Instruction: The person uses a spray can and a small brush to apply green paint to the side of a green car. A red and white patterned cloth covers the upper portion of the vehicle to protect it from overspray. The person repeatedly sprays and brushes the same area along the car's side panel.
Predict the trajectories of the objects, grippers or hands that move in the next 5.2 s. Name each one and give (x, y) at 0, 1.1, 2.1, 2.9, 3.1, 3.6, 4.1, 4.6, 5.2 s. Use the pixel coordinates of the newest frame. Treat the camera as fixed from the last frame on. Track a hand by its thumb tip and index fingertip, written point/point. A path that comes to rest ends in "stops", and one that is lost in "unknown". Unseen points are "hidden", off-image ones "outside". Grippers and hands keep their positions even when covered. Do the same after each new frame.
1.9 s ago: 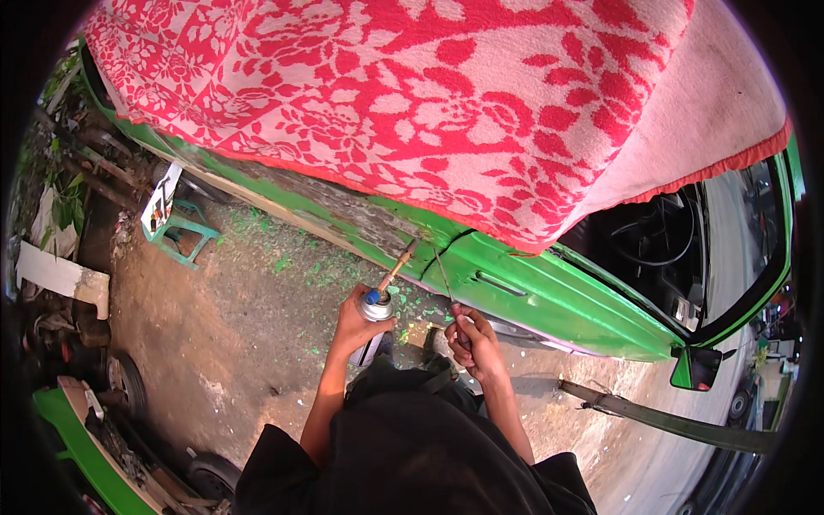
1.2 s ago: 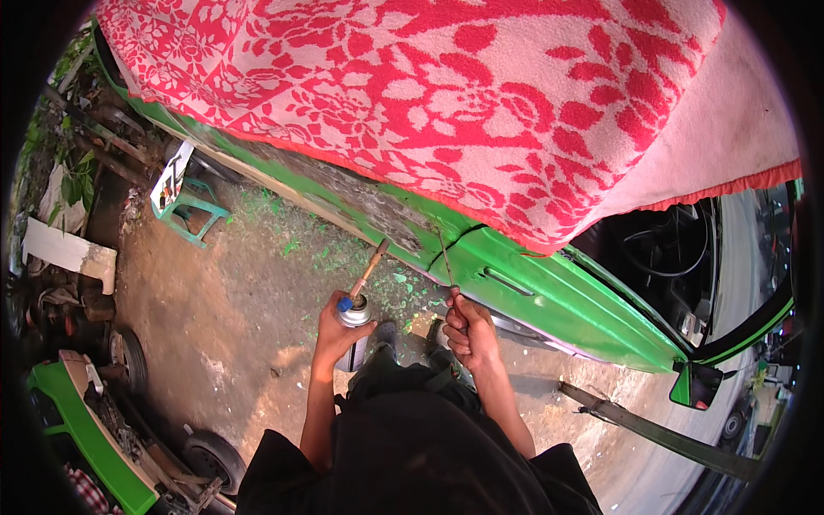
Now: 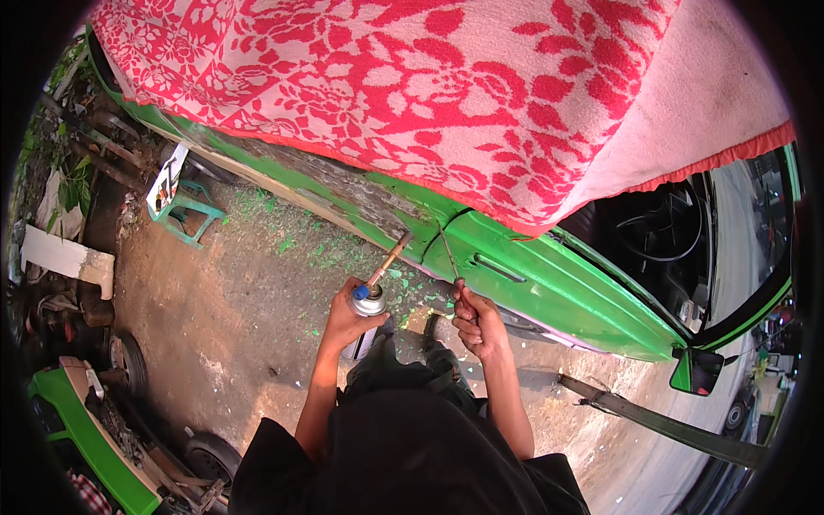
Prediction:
gas canister with torch nozzle and blue knob: (368, 301) (356, 294) (361, 326) (361, 318) (360, 317) (345, 319) (372, 311) (378, 295) (351, 306)
thin metal scraper tool with handle: (457, 274) (441, 263) (445, 259) (447, 261) (446, 261) (450, 267) (454, 272) (449, 269) (446, 272)
left hand: (387, 316)/(370, 294) (377, 307)/(358, 288) (387, 332)/(364, 318) (383, 328)/(361, 312) (385, 328)/(363, 310) (369, 330)/(346, 313) (395, 323)/(375, 306) (401, 310)/(381, 292) (373, 317)/(352, 303)
right hand: (467, 286)/(460, 293) (448, 274)/(443, 283) (453, 266)/(449, 277) (459, 271)/(452, 280) (459, 271)/(451, 278) unknown

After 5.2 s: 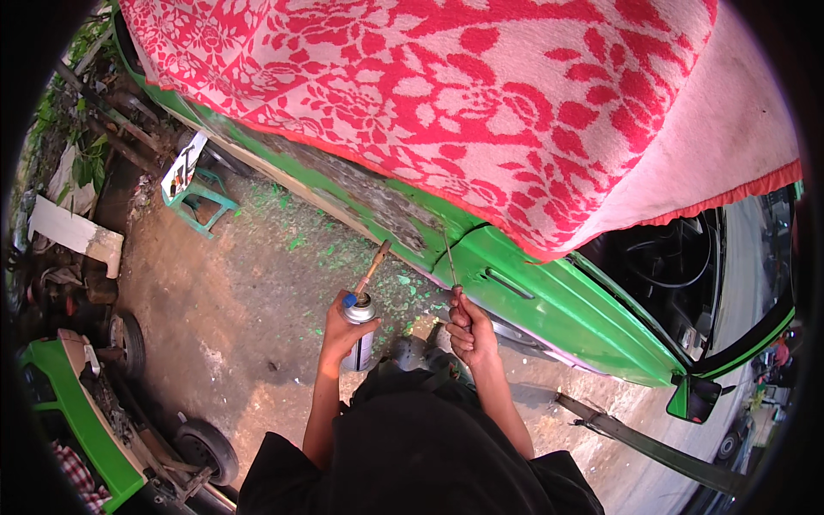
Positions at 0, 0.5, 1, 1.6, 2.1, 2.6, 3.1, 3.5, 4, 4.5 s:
gas canister with torch nozzle and blue knob: (359, 309) (367, 308) (365, 314) (368, 312) (371, 307) (373, 319) (371, 317) (384, 312) (393, 301) (390, 300)
left hand: (380, 322)/(361, 306) (386, 321)/(368, 303) (386, 328)/(367, 310) (389, 325)/(371, 306) (390, 321)/(372, 301) (395, 333)/(375, 314) (392, 329)/(373, 310) (402, 327)/(385, 308) (412, 318)/(395, 297) (409, 317)/(393, 296)
right hand: (463, 293)/(455, 301) (446, 282)/(442, 288) (466, 293)/(460, 299) (468, 288)/(462, 293) (464, 280)/(460, 286) (463, 280)/(459, 287) (470, 289)/(465, 295) (472, 294)/(467, 303) (464, 296)/(461, 306) (458, 297)/(451, 310)

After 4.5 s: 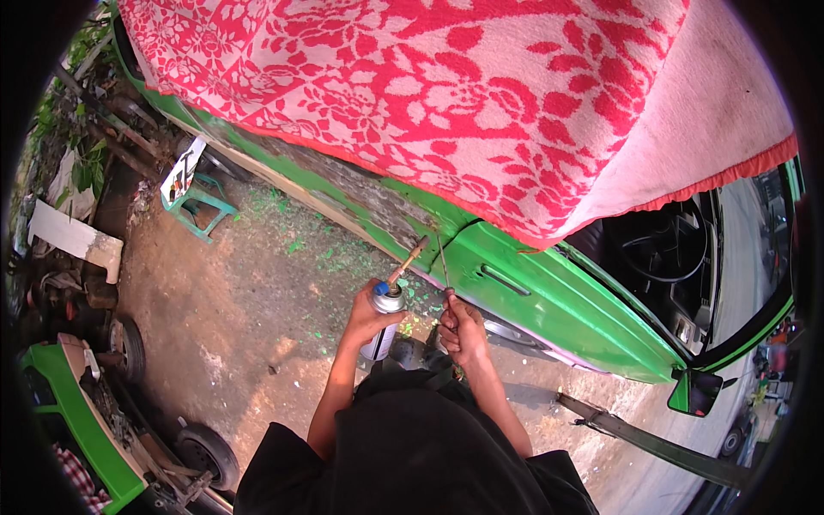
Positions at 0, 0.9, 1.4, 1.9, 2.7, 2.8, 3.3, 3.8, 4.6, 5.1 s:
gas canister with torch nozzle and blue knob: (388, 299) (371, 318) (375, 316) (368, 303) (378, 304) (380, 303) (384, 294) (370, 298) (377, 304) (379, 307)
thin metal scraper tool with handle: (448, 286) (452, 284) (442, 286) (430, 269) (448, 284) (447, 284) (443, 282) (448, 277) (443, 275) (450, 286)
left hand: (406, 315)/(391, 295) (390, 333)/(372, 316) (395, 330)/(377, 311) (386, 318)/(369, 299) (396, 320)/(380, 301) (397, 320)/(381, 301) (400, 313)/(387, 292) (390, 314)/(373, 293) (395, 321)/(380, 299) (395, 324)/(382, 302)
right hand: (454, 294)/(448, 307) (453, 292)/(454, 300) (446, 293)/(438, 304) (432, 273)/(435, 283) (453, 293)/(445, 307) (453, 292)/(445, 305) (451, 292)/(442, 302) (451, 286)/(446, 299) (448, 281)/(443, 295) (452, 294)/(447, 308)

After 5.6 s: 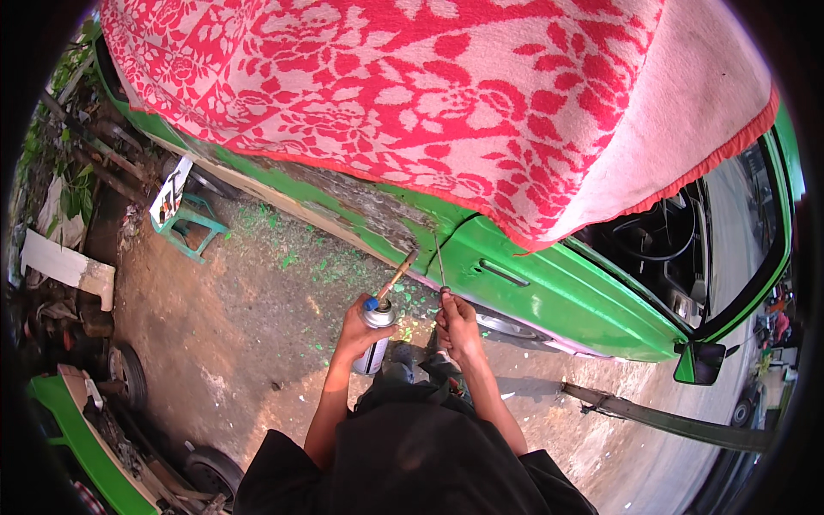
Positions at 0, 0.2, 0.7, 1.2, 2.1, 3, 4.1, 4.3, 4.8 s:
gas canister with torch nozzle and blue knob: (379, 314) (377, 313) (360, 313) (368, 350) (390, 307) (358, 326) (380, 331) (377, 331) (375, 323)
left hand: (397, 329)/(381, 310) (394, 329)/(378, 309) (380, 329)/(364, 307) (389, 361)/(368, 347) (411, 324)/(393, 306) (380, 333)/(364, 321) (402, 340)/(381, 327) (400, 340)/(379, 327) (397, 334)/(376, 319)

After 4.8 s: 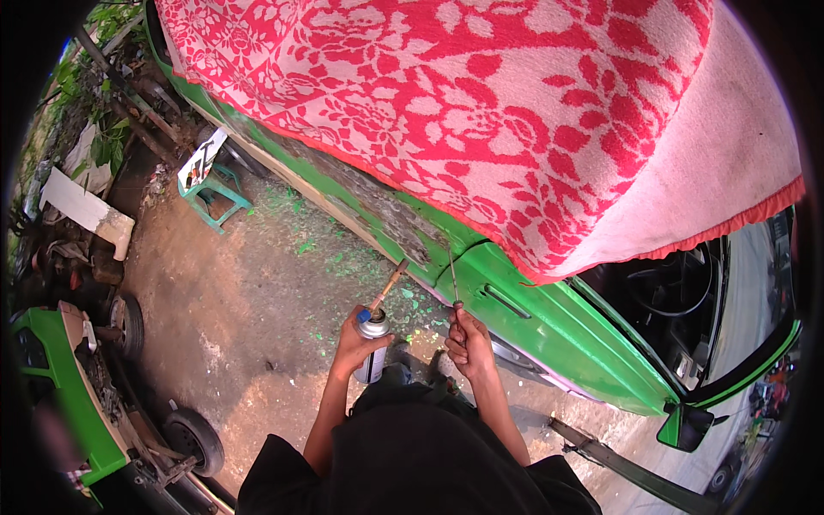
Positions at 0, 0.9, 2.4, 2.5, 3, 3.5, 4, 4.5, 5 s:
thin metal scraper tool with handle: (457, 299) (451, 301) (454, 300) (452, 301) (430, 289) (457, 303) (444, 299) stops
right hand: (462, 309)/(454, 318) (457, 311)/(449, 320) (459, 310)/(453, 321) (458, 310)/(452, 321) (438, 294)/(434, 302) (459, 311)/(454, 323) (445, 309)/(439, 321) (453, 311)/(447, 323) (452, 311)/(445, 324)

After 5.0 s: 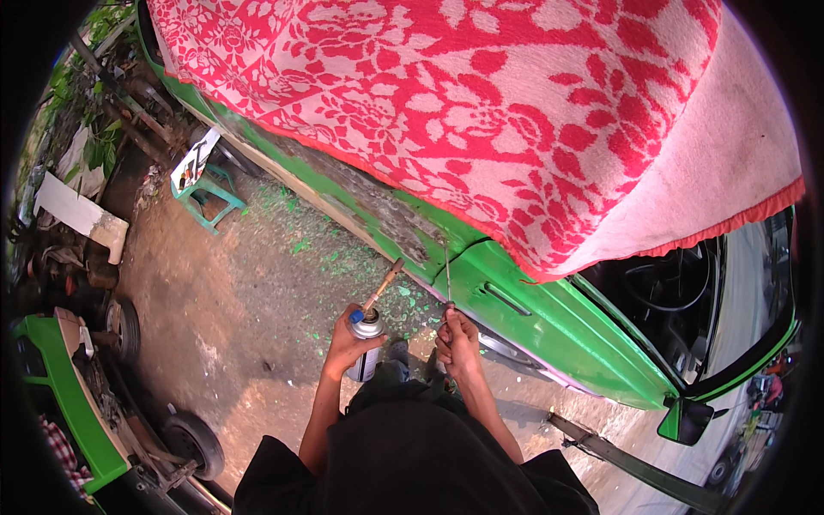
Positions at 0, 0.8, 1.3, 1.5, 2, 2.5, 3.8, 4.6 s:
right hand: (452, 310)/(446, 322) (460, 298)/(453, 308) (465, 303)/(459, 314) (468, 304)/(463, 314) (466, 304)/(461, 310) (466, 306)/(461, 314) (462, 305)/(455, 317) (460, 305)/(454, 316)

